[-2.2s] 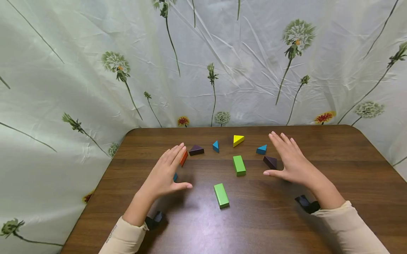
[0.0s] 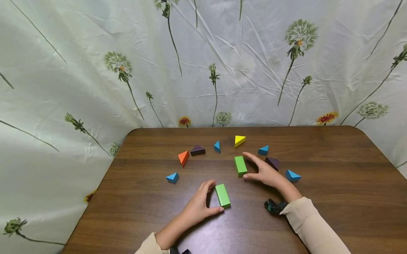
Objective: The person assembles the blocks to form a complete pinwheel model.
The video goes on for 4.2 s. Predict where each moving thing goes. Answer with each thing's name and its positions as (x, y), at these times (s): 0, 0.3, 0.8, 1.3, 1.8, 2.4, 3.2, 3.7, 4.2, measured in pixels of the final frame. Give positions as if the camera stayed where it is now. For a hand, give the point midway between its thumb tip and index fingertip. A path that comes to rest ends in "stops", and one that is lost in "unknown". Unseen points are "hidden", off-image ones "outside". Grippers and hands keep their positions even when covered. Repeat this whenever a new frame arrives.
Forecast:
green rectangular block: (223, 195) (223, 195) (226, 194) (232, 192) (235, 190) stops
left hand: (218, 196) (220, 197) (222, 194) (228, 192) (232, 190) (233, 187) stops
right hand: (242, 164) (241, 163) (241, 164) (237, 165) (236, 166) (237, 165) (235, 168) stops

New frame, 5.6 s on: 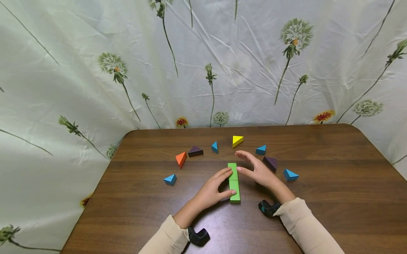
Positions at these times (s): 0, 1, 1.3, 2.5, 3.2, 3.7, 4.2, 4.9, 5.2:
blue triangular block: (290, 175) (290, 175) (290, 175) (290, 175) (290, 173) (289, 169) (283, 164) (263, 155) (255, 153)
right hand: (236, 160) (267, 162) (275, 166) (286, 174) (287, 174) (287, 170) (280, 164) (261, 155) (252, 154)

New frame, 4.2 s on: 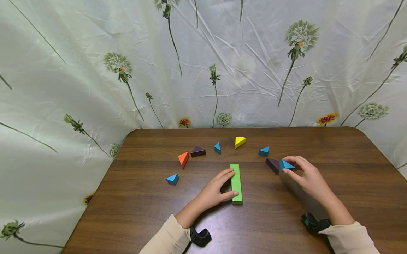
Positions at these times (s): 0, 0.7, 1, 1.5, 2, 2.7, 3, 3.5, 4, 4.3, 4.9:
blue triangular block: (286, 166) (267, 156) (259, 155) (249, 153) (243, 154) (239, 155) (238, 156) (235, 157) (234, 158) stops
right hand: (283, 166) (264, 157) (255, 155) (244, 154) (238, 154) (235, 156) (235, 156) (234, 156) (232, 156) stops

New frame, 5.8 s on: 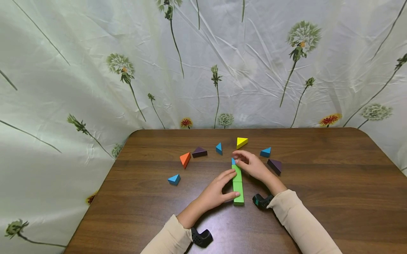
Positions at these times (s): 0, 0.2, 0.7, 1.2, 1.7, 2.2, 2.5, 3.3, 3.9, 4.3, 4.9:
dark purple triangular block: (275, 166) (275, 166) (275, 166) (275, 166) (275, 166) (275, 166) (275, 165) (274, 162) (266, 157) (258, 154) (248, 155)
right hand: (233, 157) (234, 155) (243, 155) (260, 157) (272, 160) (275, 164) (277, 166) (275, 164) (268, 159) (260, 156) (249, 157)

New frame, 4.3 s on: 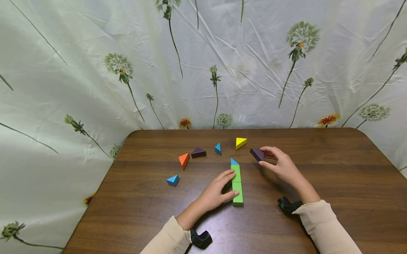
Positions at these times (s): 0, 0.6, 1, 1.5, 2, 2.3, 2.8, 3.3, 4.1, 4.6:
dark purple triangular block: (258, 155) (247, 156) (243, 157) (241, 160) stops
right hand: (259, 157) (248, 157) (245, 158) (242, 160) (242, 160) (241, 161) (240, 162) (240, 162) (258, 148) (265, 149)

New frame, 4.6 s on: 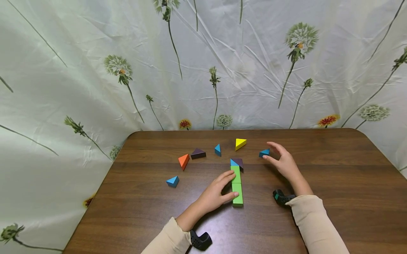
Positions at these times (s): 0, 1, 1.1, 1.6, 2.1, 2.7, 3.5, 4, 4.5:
blue triangular block: (265, 153) (265, 153) (264, 153) (263, 151) (257, 149) (246, 148) (239, 153) stops
right hand: (264, 150) (266, 152) (267, 153) (265, 150) (259, 148) (247, 148) (240, 152) stops

